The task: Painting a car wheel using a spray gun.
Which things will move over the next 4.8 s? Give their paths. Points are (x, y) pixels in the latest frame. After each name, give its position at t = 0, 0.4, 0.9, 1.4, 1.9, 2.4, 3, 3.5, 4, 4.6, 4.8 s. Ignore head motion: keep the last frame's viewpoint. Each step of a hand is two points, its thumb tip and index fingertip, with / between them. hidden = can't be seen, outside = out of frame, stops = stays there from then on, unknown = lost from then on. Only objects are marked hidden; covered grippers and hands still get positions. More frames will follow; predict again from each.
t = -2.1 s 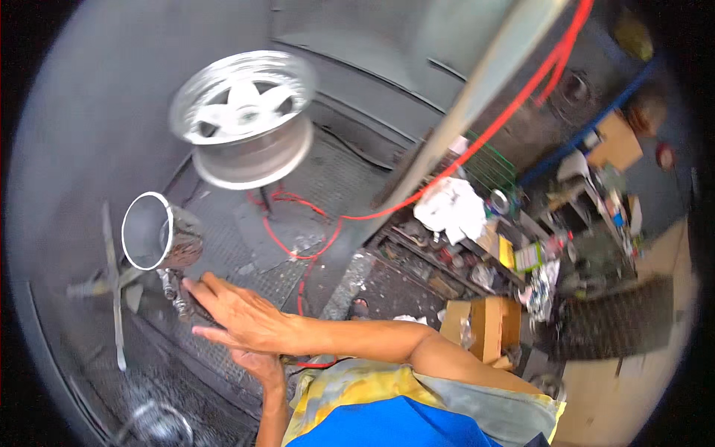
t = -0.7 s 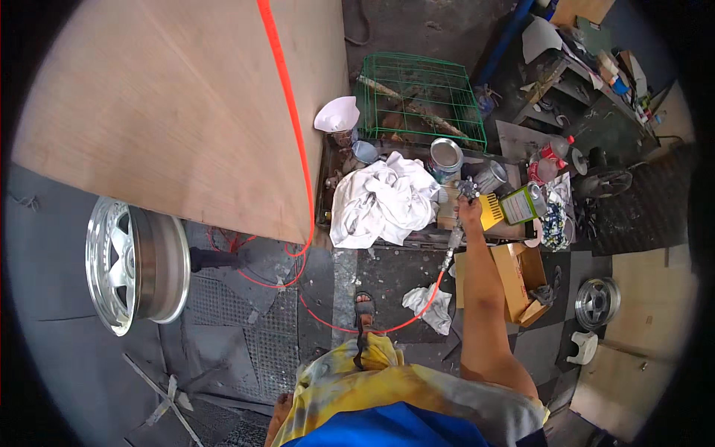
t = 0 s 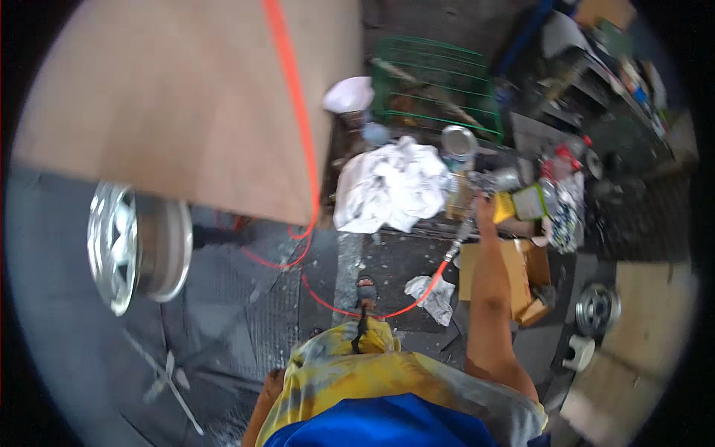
metal spray gun with paint cup: (487, 182) (494, 216) (494, 216) (494, 216) (494, 216) (494, 216) hidden hidden hidden hidden hidden
silver wheel with handwritten tape: (132, 246) (132, 246) (132, 246) (126, 219) (135, 211) (144, 262) (312, 415) (505, 421) (552, 413) (549, 415) (555, 408)
left hand: (289, 373)/(287, 368) (277, 343)/(288, 348) (129, 278)/(140, 283) (125, 190)/(132, 200) (106, 160)/(108, 166) (89, 137)/(96, 146) (254, 198)/(214, 184) (580, 314)/(561, 299) (597, 350)/(590, 339) (566, 371)/(562, 360) (566, 368)/(561, 360)
right hand: (478, 186)/(477, 189) (534, 201)/(535, 197) (491, 271)/(493, 271) (205, 251)/(208, 254) (188, 234)/(197, 232) (199, 329)/(209, 306) (354, 442)/(357, 425) outside/(460, 439) outside/(502, 443) outside outside

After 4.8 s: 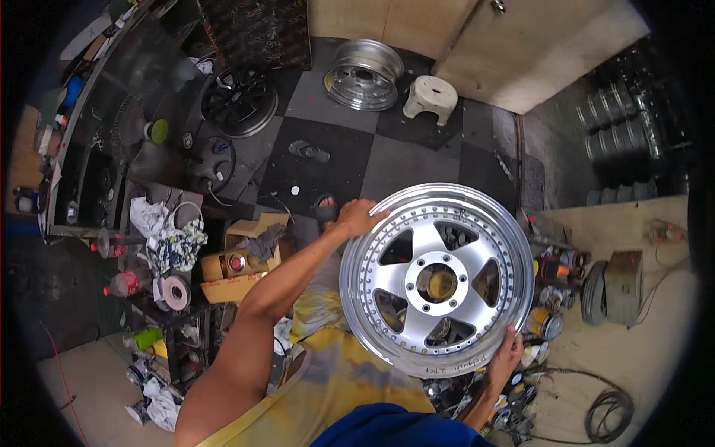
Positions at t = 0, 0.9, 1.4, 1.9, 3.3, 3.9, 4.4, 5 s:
silver wheel with handwritten tape: (437, 283) (308, 152) (292, 142) stops
silver wheel with yellow tape: (363, 76) (363, 76) (363, 76) (363, 76) (373, 104) (395, 101) (375, 155) (342, 295)
left hand: (389, 215)/(377, 216) (271, 195)/(263, 200) (303, 226)/(299, 234) (332, 252)/(338, 253) (480, 209)/(482, 213) (481, 200)/(483, 204) (395, 250)/(390, 224) (388, 346)/(375, 332)
right hand: (513, 329)/(501, 341) (359, 151)/(368, 158) (356, 165)/(361, 156) (398, 161)/(399, 162) (393, 99)/(391, 99) (414, 78)/(410, 80) (421, 101)/(415, 110) (281, 252)/(283, 258)

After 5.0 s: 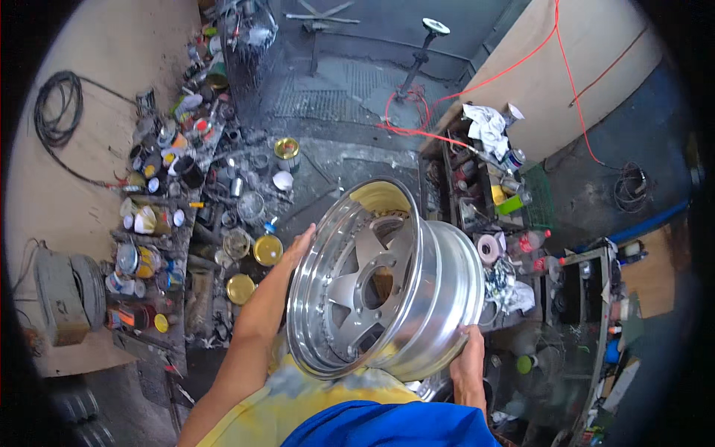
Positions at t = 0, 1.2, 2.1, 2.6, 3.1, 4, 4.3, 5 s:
metal spray gun with paint cup: (500, 167) (500, 167) (500, 167) hidden hidden (515, 191) (521, 187) (486, 111)
silver wheel with yellow tape: (383, 285) (364, 78) (423, 13) (426, 32) (423, 44) (407, 17) (404, 20) (423, 25)
left hand: (312, 224)/(322, 234) (298, 89)/(303, 100) outside (429, 7)/(421, 12) (423, 13)/(422, 18) outside (363, 0)/(355, 1) (386, 8)/(377, 6)
right hand: (463, 328)/(456, 321) (404, 68)/(403, 76) (449, 47)/(445, 48) (441, 63)/(435, 64) (431, 80)/(426, 89) (505, 196)/(502, 204) (514, 194)/(506, 195) (467, 116)/(475, 129)

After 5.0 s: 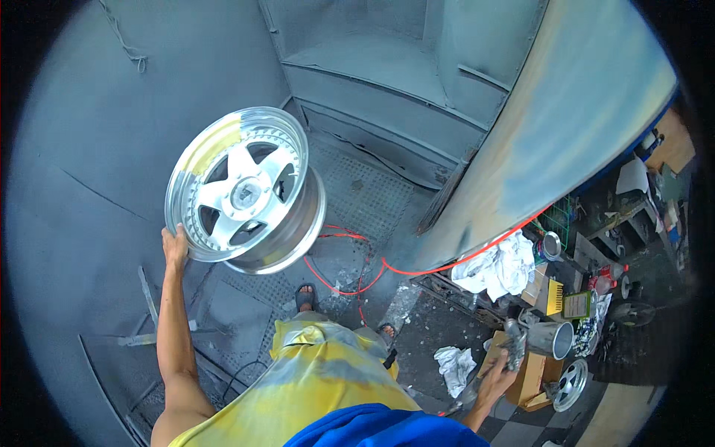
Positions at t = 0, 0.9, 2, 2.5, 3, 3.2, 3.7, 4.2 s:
metal spray gun with paint cup: (527, 335) (276, 248) (225, 201) (233, 209) (234, 202) (236, 202) (236, 199) (223, 189)
silver wheel with yellow tape: (246, 192) (257, 203) (245, 182) stops
left hand: (176, 224)/(165, 227) (206, 180)/(215, 180) (187, 204)/(177, 196) (231, 211)/(242, 188) (223, 228)/(232, 203) (231, 225)/(240, 195) (232, 223)/(244, 196) (209, 244)/(221, 241)
right hand: (504, 352)/(517, 345) (237, 275)/(271, 253) (197, 216)/(219, 195) (200, 223)/(225, 208) (201, 214)/(225, 197) (202, 214)/(227, 198) (203, 212)/(226, 195) (183, 193)/(214, 182)

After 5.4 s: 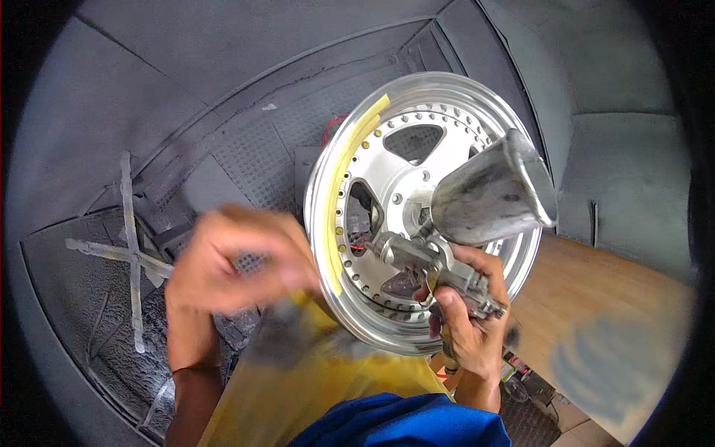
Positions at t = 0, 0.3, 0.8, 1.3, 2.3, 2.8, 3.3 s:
metal spray gun with paint cup: (447, 246) (411, 229) (451, 228) (445, 234) (423, 238) (419, 227) (400, 219)
left hand: (309, 274)/(304, 288) (285, 140)/(292, 148) (351, 319)/(351, 301) (431, 354)/(434, 347) (413, 354)/(414, 345) (293, 133)/(299, 141) (318, 144)/(338, 161)
right hand: (435, 291)/(448, 253) (399, 268)/(408, 240) (430, 284)/(454, 234) (413, 329)/(438, 251) (388, 328)/(418, 254) (407, 261)/(418, 235) (386, 254)/(397, 225)

